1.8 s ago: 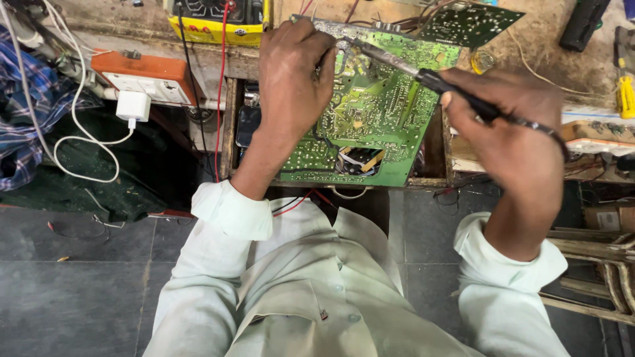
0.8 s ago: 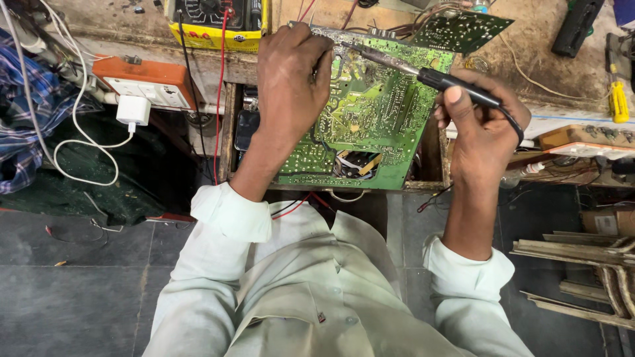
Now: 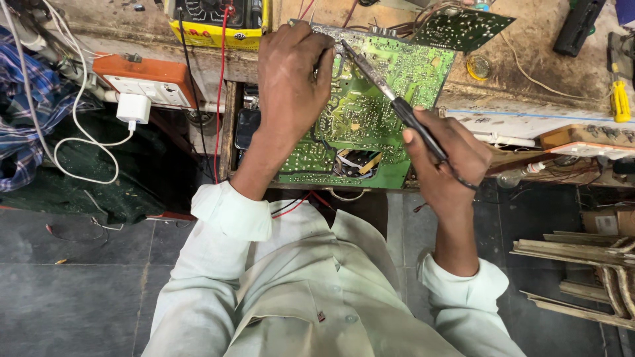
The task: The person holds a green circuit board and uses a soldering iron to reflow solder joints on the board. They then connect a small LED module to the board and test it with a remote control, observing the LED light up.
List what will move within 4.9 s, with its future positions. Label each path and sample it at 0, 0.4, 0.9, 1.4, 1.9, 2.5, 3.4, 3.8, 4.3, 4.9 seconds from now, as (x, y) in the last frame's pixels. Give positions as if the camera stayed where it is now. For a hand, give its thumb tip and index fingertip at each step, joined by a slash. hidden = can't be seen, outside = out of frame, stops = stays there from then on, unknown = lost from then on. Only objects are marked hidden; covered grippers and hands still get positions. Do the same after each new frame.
soldering iron with black handle: (401, 107) (427, 82) (429, 76) (429, 73) (428, 75) (423, 72) (422, 71) (423, 68) (420, 71) (421, 79)
right hand: (406, 128)/(423, 108) (447, 97)/(454, 77) (449, 89)/(459, 72) (445, 89)/(456, 67) (446, 86)/(455, 71) (449, 76)/(449, 65) (444, 75)/(446, 68) (449, 67)/(449, 66) (444, 76)/(451, 72) (445, 88)/(451, 86)

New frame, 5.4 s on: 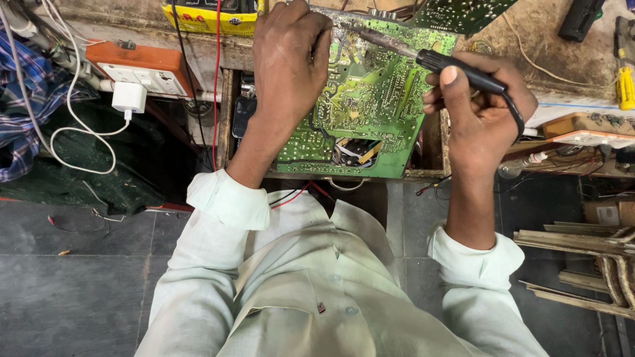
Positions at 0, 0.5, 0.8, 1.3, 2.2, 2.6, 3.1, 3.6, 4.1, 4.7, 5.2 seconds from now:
soldering iron with black handle: (427, 60) (435, 65) (450, 70) (449, 85) (492, 95) (493, 96) (490, 94) (480, 86) (447, 66) (435, 59) (433, 59)
thin solder wire: hidden hidden hidden hidden (324, 66) (315, 62) (332, 12) (320, 24) (320, 25) (315, 27) (314, 26)
left hand: (325, 31)/(324, 28) (326, 31)/(325, 27) (324, 29)/(323, 25) (324, 29)/(323, 24) (311, 78)/(329, 61) (347, 122)/(353, 113) (329, 12)/(327, 4) (336, 13)/(329, 20) (337, 17)/(331, 22) (336, 18)/(326, 23) (335, 14)/(325, 18)
right hand: (453, 67)/(457, 62) (461, 71)/(466, 65) (479, 82)/(484, 77) (482, 90)/(476, 88) (526, 104)/(509, 108) (531, 104)/(511, 109) (525, 106)/(507, 110) (521, 97)/(508, 99) (481, 77)/(477, 73) (464, 71)/(466, 63) (458, 71)/(464, 62)

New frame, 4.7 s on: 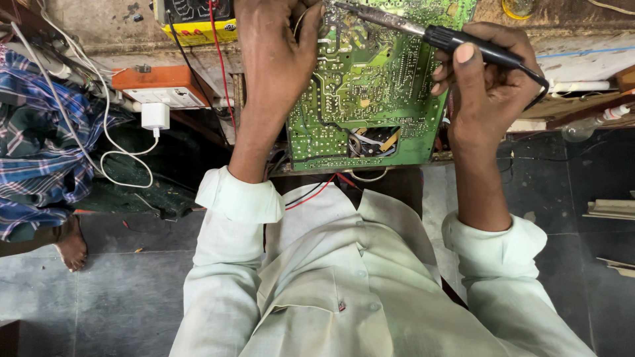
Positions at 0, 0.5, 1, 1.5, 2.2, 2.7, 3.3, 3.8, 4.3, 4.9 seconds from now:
soldering iron with black handle: (435, 37) (431, 38) (420, 43) (407, 57) (420, 49) (429, 40) (419, 52) (412, 65) (440, 71) (440, 75)
left hand: (319, 6)/(308, 14) (317, 3)/(306, 9) (314, 1)/(304, 4) (312, 1)/(302, 0) (315, 0)/(301, 9) (319, 5)/(304, 5) (317, 5)/(304, 8) (319, 4)/(308, 7) (318, 4)/(305, 6) (319, 6)/(305, 11)
right hand: (468, 47)/(472, 36) (461, 48)/(469, 36) (446, 55)/(455, 44) (423, 78)/(433, 67) (444, 63)/(453, 56) (461, 50)/(461, 47) (445, 66)/(450, 54) (429, 90)/(442, 64) (461, 95)/(473, 78) (463, 98)/(474, 84)

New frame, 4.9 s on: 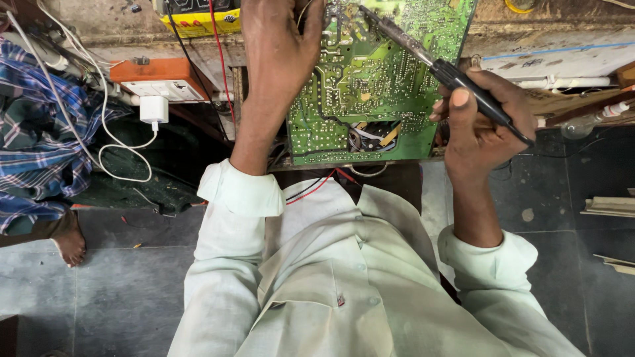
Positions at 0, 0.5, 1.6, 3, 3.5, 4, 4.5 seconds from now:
soldering iron with black handle: (442, 70) (443, 76) (459, 86) (463, 84) (461, 83) (459, 73) (451, 69)
left hand: (319, 1)/(305, 7) (315, 1)/(306, 11) (268, 90)/(266, 74) (297, 149)/(296, 142) (316, 94)/(307, 93) (334, 20)/(327, 20) (327, 19)/(327, 8)
right hand: (464, 94)/(476, 80) (465, 99)/(475, 83) (480, 109)/(495, 91) (486, 104)/(496, 92) (486, 105)/(497, 90) (484, 94)/(494, 82) (478, 90)/(489, 73)

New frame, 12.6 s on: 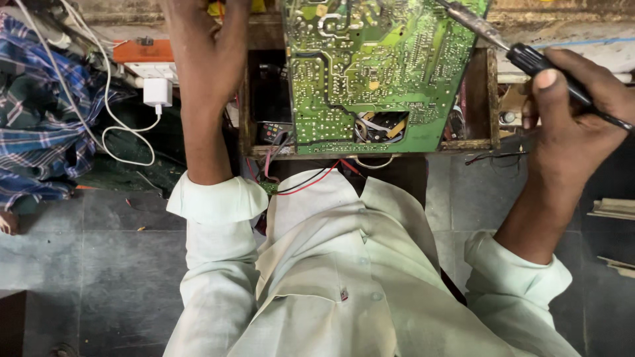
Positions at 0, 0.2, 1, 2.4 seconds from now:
soldering iron with black handle: (521, 58) (517, 61) (520, 71) (436, 59)
right hand: (543, 74)/(551, 63) (550, 78)/(555, 67) (559, 89)/(562, 81) (461, 73)/(466, 51)

